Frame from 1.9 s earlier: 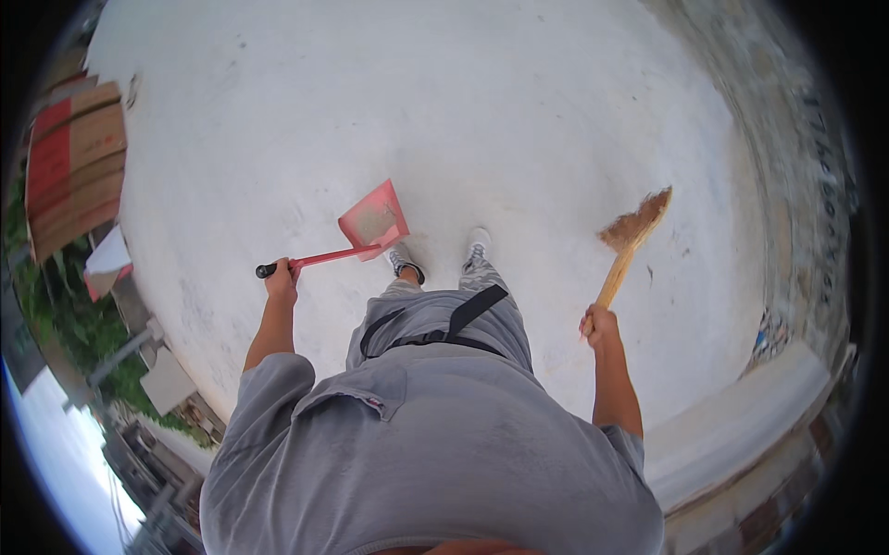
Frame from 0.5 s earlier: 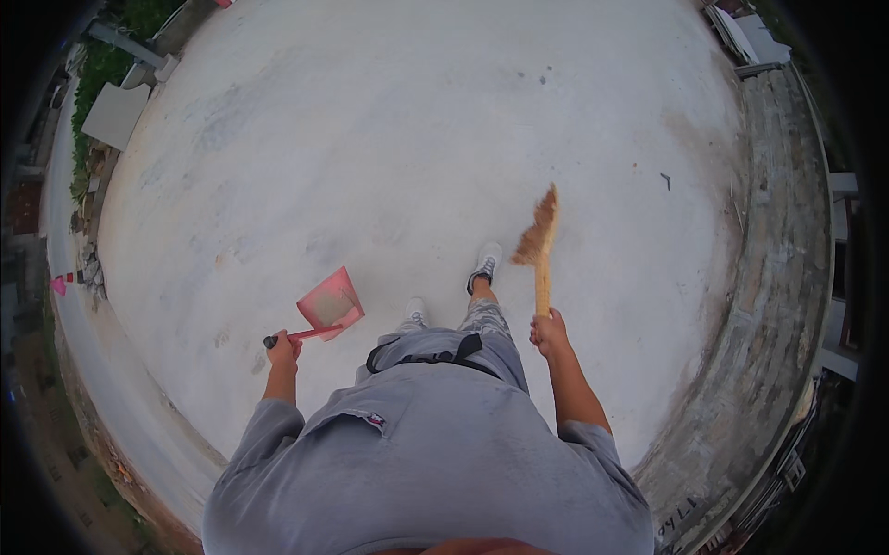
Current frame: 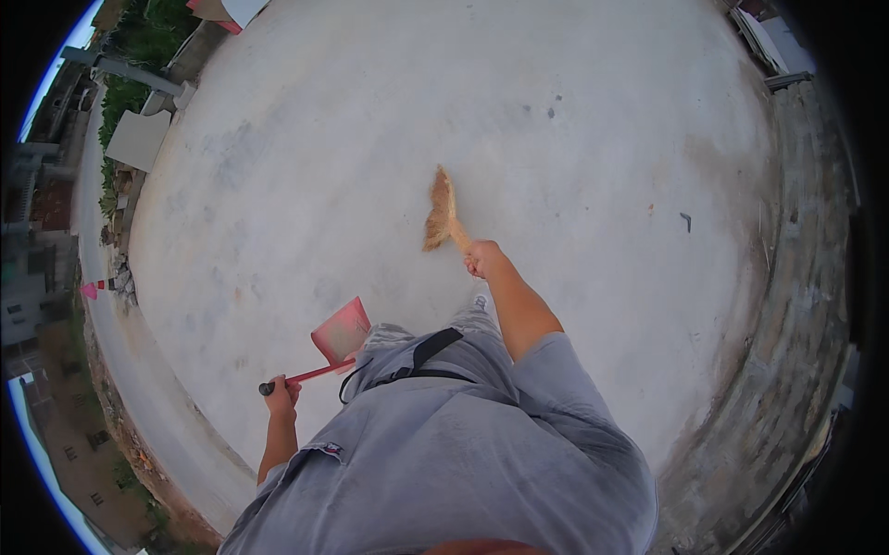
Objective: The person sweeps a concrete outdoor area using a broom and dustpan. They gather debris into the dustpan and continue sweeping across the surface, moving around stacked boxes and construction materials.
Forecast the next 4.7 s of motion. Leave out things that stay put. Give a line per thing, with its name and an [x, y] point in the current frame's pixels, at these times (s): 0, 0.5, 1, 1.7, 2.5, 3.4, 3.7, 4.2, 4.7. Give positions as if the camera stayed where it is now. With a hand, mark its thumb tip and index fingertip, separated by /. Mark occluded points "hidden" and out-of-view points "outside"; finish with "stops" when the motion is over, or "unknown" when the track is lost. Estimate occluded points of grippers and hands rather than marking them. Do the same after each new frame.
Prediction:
straw broom: [447, 219] [600, 277] [541, 194] [354, 61] [593, 178] [466, 58] [508, 22] outside outside
red long-handled dustpan: [339, 339] [347, 289] [324, 212] [321, 190] [343, 94] [316, 60] [297, 71] [311, 47] [332, 8]
left hand: [283, 380]/[286, 383] [287, 319]/[290, 321] [293, 239]/[295, 239] [281, 242]/[283, 246] [286, 96]/[287, 99] [277, 77]/[278, 79] [276, 82]/[276, 86] [269, 50]/[269, 54] [289, 5]/[288, 8]
right hand: [463, 256]/[464, 248] [599, 310]/[599, 309] [542, 228]/[546, 226] [371, 73]/[370, 75] [567, 197]/[568, 198] [476, 77]/[477, 77] [474, 47]/[476, 47] outside outside

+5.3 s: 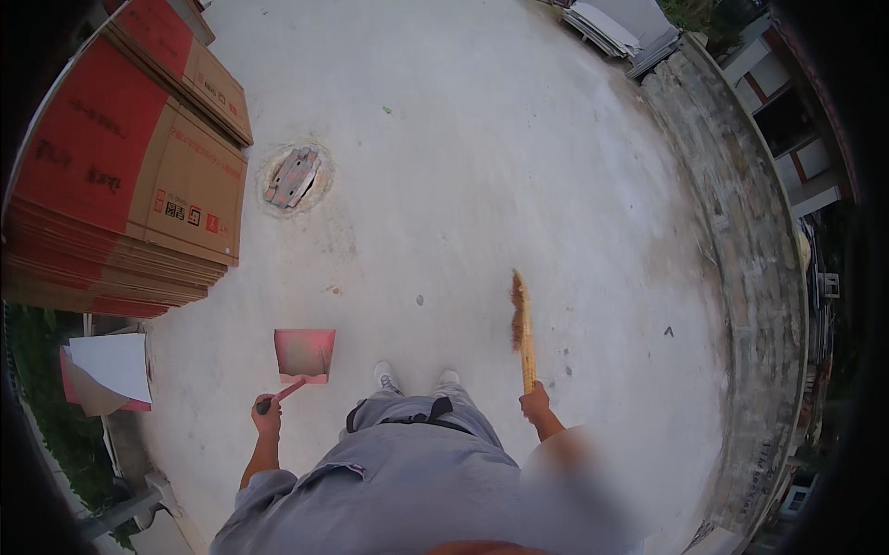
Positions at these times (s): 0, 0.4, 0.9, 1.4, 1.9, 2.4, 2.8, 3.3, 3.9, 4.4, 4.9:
straw broom: [525, 327] [455, 357] [603, 348] [643, 343] [568, 229] [642, 259] [591, 173] [617, 201] [677, 220] [549, 103] [503, 65]
red long-handled dustpan: [303, 358] [341, 349] [399, 357] [467, 305] [510, 244] [503, 213] [508, 208] [527, 200] [510, 165] [482, 140] [475, 124]
left hand: [276, 397]/[276, 398] [282, 359]/[282, 359] [337, 362]/[335, 361] [414, 293]/[410, 295] [473, 237]/[472, 238] [469, 225]/[469, 223] [478, 206]/[474, 210] [506, 192]/[502, 193] [484, 164]/[480, 166] [471, 154]/[469, 156] [475, 131]/[472, 132]
right hand: [524, 397]/[532, 383] [484, 396]/[481, 390] [602, 386]/[601, 387] [595, 372]/[594, 374] [578, 269]/[576, 269] [620, 281]/[621, 281] [597, 203]/[596, 204] [642, 233]/[639, 236] [650, 225]/[652, 227] [577, 123]/[577, 124] [521, 76]/[519, 79]

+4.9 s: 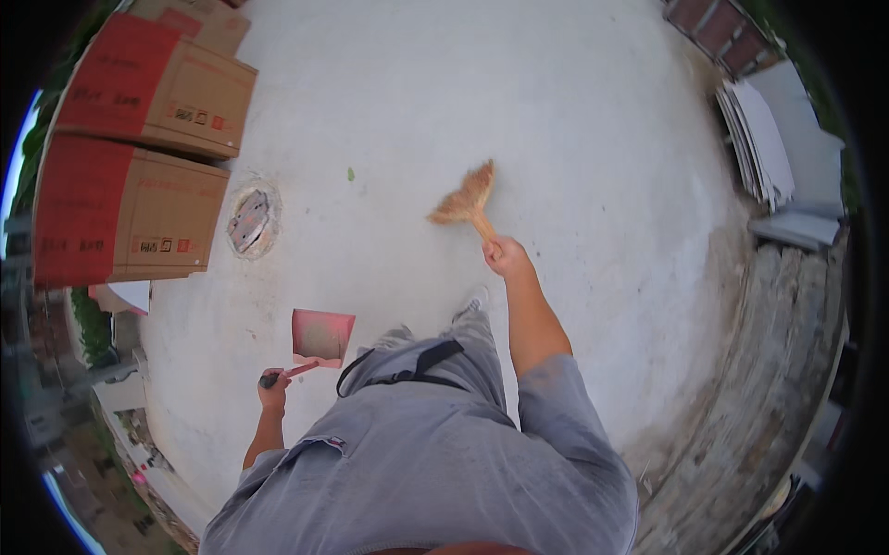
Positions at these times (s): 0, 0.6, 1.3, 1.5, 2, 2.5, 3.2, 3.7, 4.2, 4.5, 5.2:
straw broom: [471, 203] [606, 371] [418, 189] [328, 169] [356, 145] [440, 134] [647, 385] [553, 195] [663, 270] [643, 170] [670, 359]
red long-handled dustpan: [320, 341] [355, 289] [316, 258] [302, 271] [289, 292] [313, 238] [466, 164] [479, 141] [430, 130] [431, 128] [546, 120]
left hand: [284, 380]/[282, 378] [288, 301]/[286, 302] [289, 293]/[288, 292] [275, 311]/[275, 312] [255, 326]/[255, 328] [252, 271]/[251, 272] [390, 147]/[387, 145] [420, 128]/[416, 127] [378, 120]/[376, 119] [378, 103]/[374, 103] [512, 58]/[511, 55]
right hand: [485, 240]/[482, 242] [595, 383]/[594, 385] [457, 258]/[465, 246] [361, 209]/[363, 203] [322, 209]/[328, 200] [439, 169]/[441, 171] [610, 377]/[608, 377] [548, 262]/[548, 255] [613, 267]/[619, 269] [612, 210]/[620, 212] [647, 372]/[643, 373]

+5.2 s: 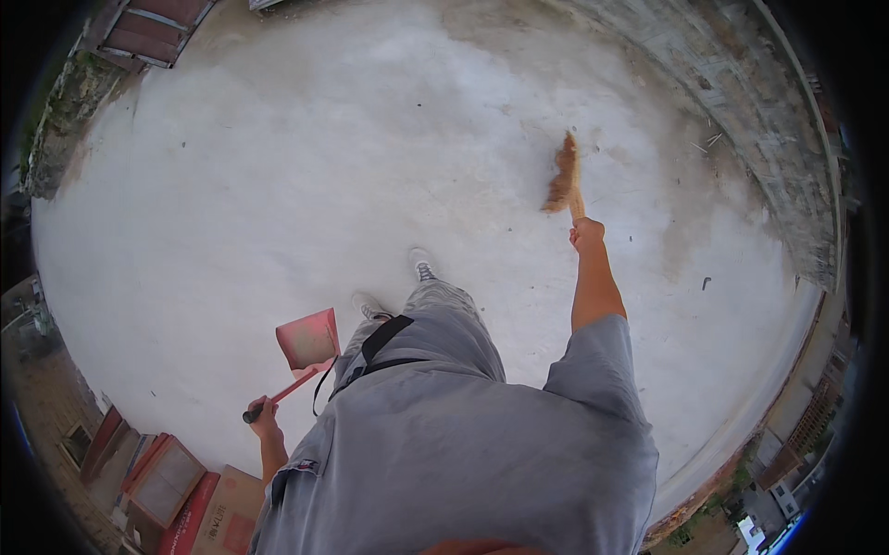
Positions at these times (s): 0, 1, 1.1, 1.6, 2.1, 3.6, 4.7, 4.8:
straw broom: [568, 180] [382, 111] [427, 101] [605, 88] [473, 33] outside outside outside
red long-handled dustpan: [308, 345] [285, 167] [294, 163] [315, 136] [359, 81] [365, 2] outside outside
left hand: [267, 399]/[265, 399] [222, 217]/[223, 221] [227, 213]/[227, 214] [227, 174]/[223, 172] [263, 109]/[259, 103] [297, 14]/[293, 16] outside outside
right hand: [574, 225]/[573, 226] [419, 139]/[417, 144] [458, 131]/[454, 137] [572, 130]/[577, 129] [483, 56]/[482, 60] outside [637, 19]/[633, 23] [623, 5]/[617, 8]

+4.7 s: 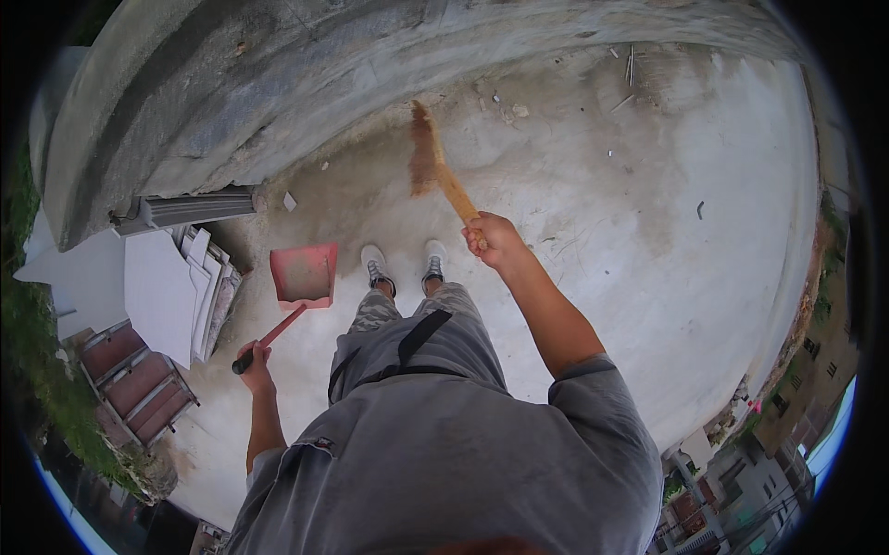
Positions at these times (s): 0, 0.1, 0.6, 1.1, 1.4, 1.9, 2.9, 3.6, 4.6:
straw broom: [435, 162] [389, 168] [530, 101] [462, 196] [538, 184] [645, 230] [638, 200] [613, 333] [702, 211]
red long-handled dustpan: [303, 279] [303, 270] [314, 232] [332, 235] [354, 215] [482, 165] [623, 119] [611, 134] [654, 141]
left hand: [256, 344]/[253, 343] [256, 331]/[252, 329] [251, 306]/[250, 305] [268, 282]/[264, 285] [288, 261]/[283, 262] [409, 163]/[404, 157] [604, 60]/[595, 59] [612, 75]/[605, 72] [662, 83]/[654, 81]
right hand: [469, 220]/[468, 215] [439, 209]/[435, 208] [544, 133]/[538, 132] [497, 272]/[498, 259] [563, 244]/[563, 242] [597, 290]/[597, 288] [618, 170]/[615, 174] [594, 314]/[590, 318] [690, 204]/[689, 207]

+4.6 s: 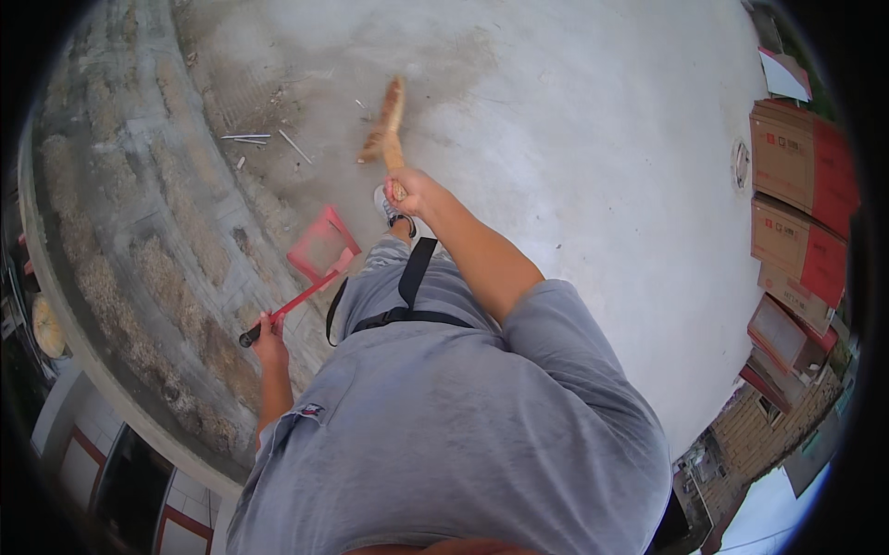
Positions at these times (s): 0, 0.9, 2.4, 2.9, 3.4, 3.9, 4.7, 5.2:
straw broom: [389, 130] [581, 273] [605, 52] outside outside outside outside outside
red long-handled dustpan: [322, 251] [303, 167] [355, 68] [348, 21] [394, 0] outside [446, 13] [414, 31]
left hand: [262, 316]/[265, 315] [218, 237]/[225, 237] [295, 108]/[289, 108] [290, 60]/[284, 60] [332, 8]/[322, 9] outside [427, 47]/[418, 48] [430, 77]/[421, 79]
right hand: [384, 175]/[388, 176] [575, 276]/[575, 277] [584, 68]/[587, 69] outside outside/[634, 1] outside outside outside

